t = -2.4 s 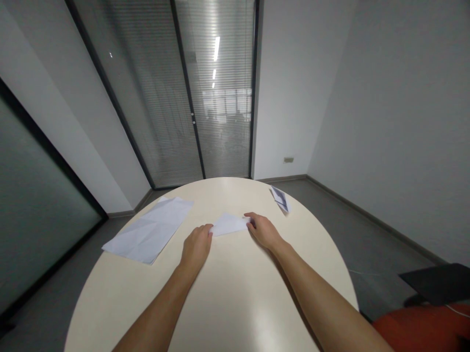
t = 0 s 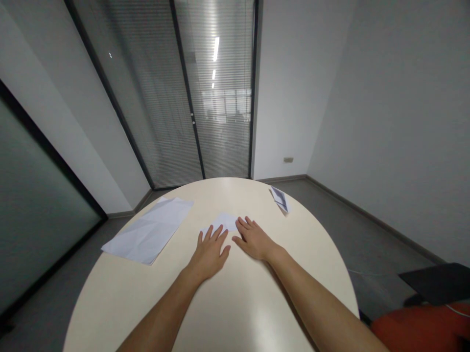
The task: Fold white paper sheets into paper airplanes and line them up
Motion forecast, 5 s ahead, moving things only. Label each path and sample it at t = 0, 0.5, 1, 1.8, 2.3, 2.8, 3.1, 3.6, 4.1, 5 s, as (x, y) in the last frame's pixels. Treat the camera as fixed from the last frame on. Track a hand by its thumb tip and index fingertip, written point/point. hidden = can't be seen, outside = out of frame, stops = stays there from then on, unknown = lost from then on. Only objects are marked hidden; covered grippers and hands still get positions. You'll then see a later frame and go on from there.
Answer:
left hand: (227, 247)/(228, 232) (228, 246)/(228, 231) (230, 246)/(229, 232) (224, 244)/(224, 230) (227, 245)/(226, 233) (224, 242)/(222, 233) (224, 242)/(224, 235) (222, 238)/(225, 235) (223, 237)/(229, 236) (216, 235)/(220, 234)
right hand: (234, 238)/(236, 222) (232, 240)/(230, 225) (234, 237)/(231, 232) (233, 238)/(226, 233) (235, 237)/(233, 225) (235, 240)/(232, 232) (234, 239)/(231, 234) (235, 239)/(229, 235) (238, 237)/(227, 230) (240, 230)/(236, 228)

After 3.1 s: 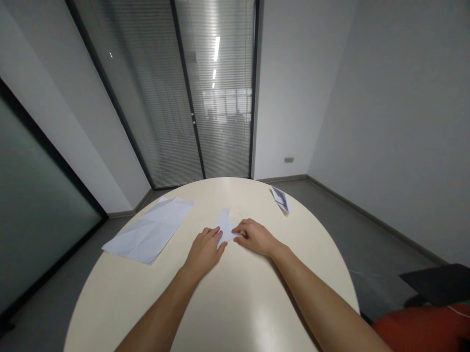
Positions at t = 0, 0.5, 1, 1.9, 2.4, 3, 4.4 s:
left hand: (225, 242)/(225, 235) (223, 238)/(226, 235) (224, 237)/(230, 236) (217, 235)/(222, 233) (215, 232)/(218, 231) (209, 231)/(209, 225) (209, 234)/(210, 233)
right hand: (235, 239)/(232, 233) (236, 239)/(231, 235) (239, 237)/(228, 230) (241, 230)/(237, 228) (243, 226)/(241, 226) (247, 221)/(241, 219) (251, 224)/(246, 224)

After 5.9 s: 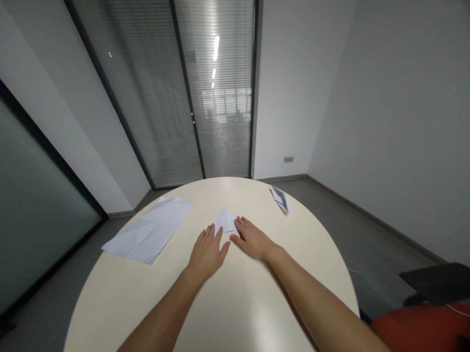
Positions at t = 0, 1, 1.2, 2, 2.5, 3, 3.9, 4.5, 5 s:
left hand: (228, 242)/(222, 229) (229, 244)/(224, 227) (230, 245)/(224, 225) (218, 238)/(221, 226) stops
right hand: (231, 237)/(232, 222) (233, 235)/(238, 219) (233, 235)/(238, 218) (235, 236)/(239, 220) (232, 239)/(236, 221) (232, 239)/(233, 222) (235, 236)/(236, 222) (238, 232)/(236, 228) (240, 228)/(237, 225)

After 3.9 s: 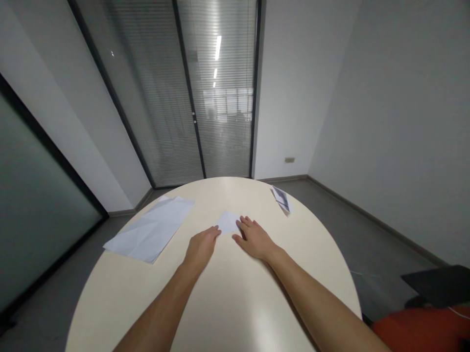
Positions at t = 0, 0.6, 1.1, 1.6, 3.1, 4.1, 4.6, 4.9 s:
left hand: (216, 236)/(222, 232) (217, 235)/(223, 232) (216, 236)/(221, 231) (217, 235)/(221, 231) (215, 233)/(219, 230) (215, 231)/(216, 222) (214, 232)/(212, 220) (217, 234)/(215, 217)
right hand: (235, 236)/(237, 222) (239, 232)/(236, 229) (241, 229)/(238, 226) (240, 226)/(239, 226) (249, 221)/(247, 222) (244, 215)/(238, 212) (232, 229)/(224, 224) (230, 234)/(222, 231)

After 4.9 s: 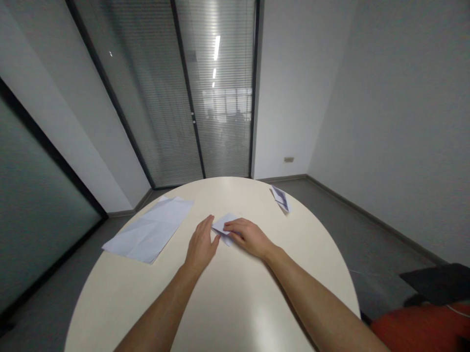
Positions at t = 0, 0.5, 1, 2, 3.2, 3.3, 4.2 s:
small folded white paper: (224, 227) (226, 227) (227, 230) (232, 237) (231, 237) (230, 235) (229, 233)
left hand: (216, 234)/(215, 217) (219, 233)/(221, 224) (223, 238)/(224, 230) (225, 247)/(229, 235) (224, 244)/(227, 233) (223, 242)/(225, 233) (224, 239)/(225, 232)
right hand: (229, 234)/(221, 231) (229, 244)/(221, 239) (231, 244)/(225, 229) (232, 239)/(232, 223) (240, 230)/(234, 224) (238, 233)/(232, 226) (231, 245)/(231, 229)

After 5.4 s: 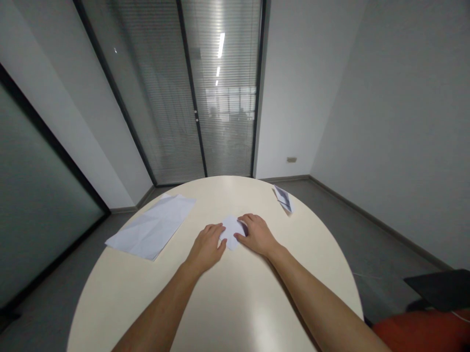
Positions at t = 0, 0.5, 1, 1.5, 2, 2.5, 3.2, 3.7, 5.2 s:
left hand: (224, 239)/(227, 230) (225, 239)/(228, 230) (224, 238)/(228, 231) (225, 238)/(229, 233) (226, 244)/(234, 238) (225, 234)/(229, 235) (219, 231)/(222, 227) (218, 234)/(221, 229) (224, 237)/(228, 234)
right hand: (236, 235)/(238, 221) (236, 233)/(236, 222) (232, 248)/(232, 242) (233, 250)/(233, 241) (236, 239)/(235, 241) (234, 237)/(233, 237) (239, 227)/(232, 221) (241, 230)/(232, 222) (242, 228)/(239, 222)

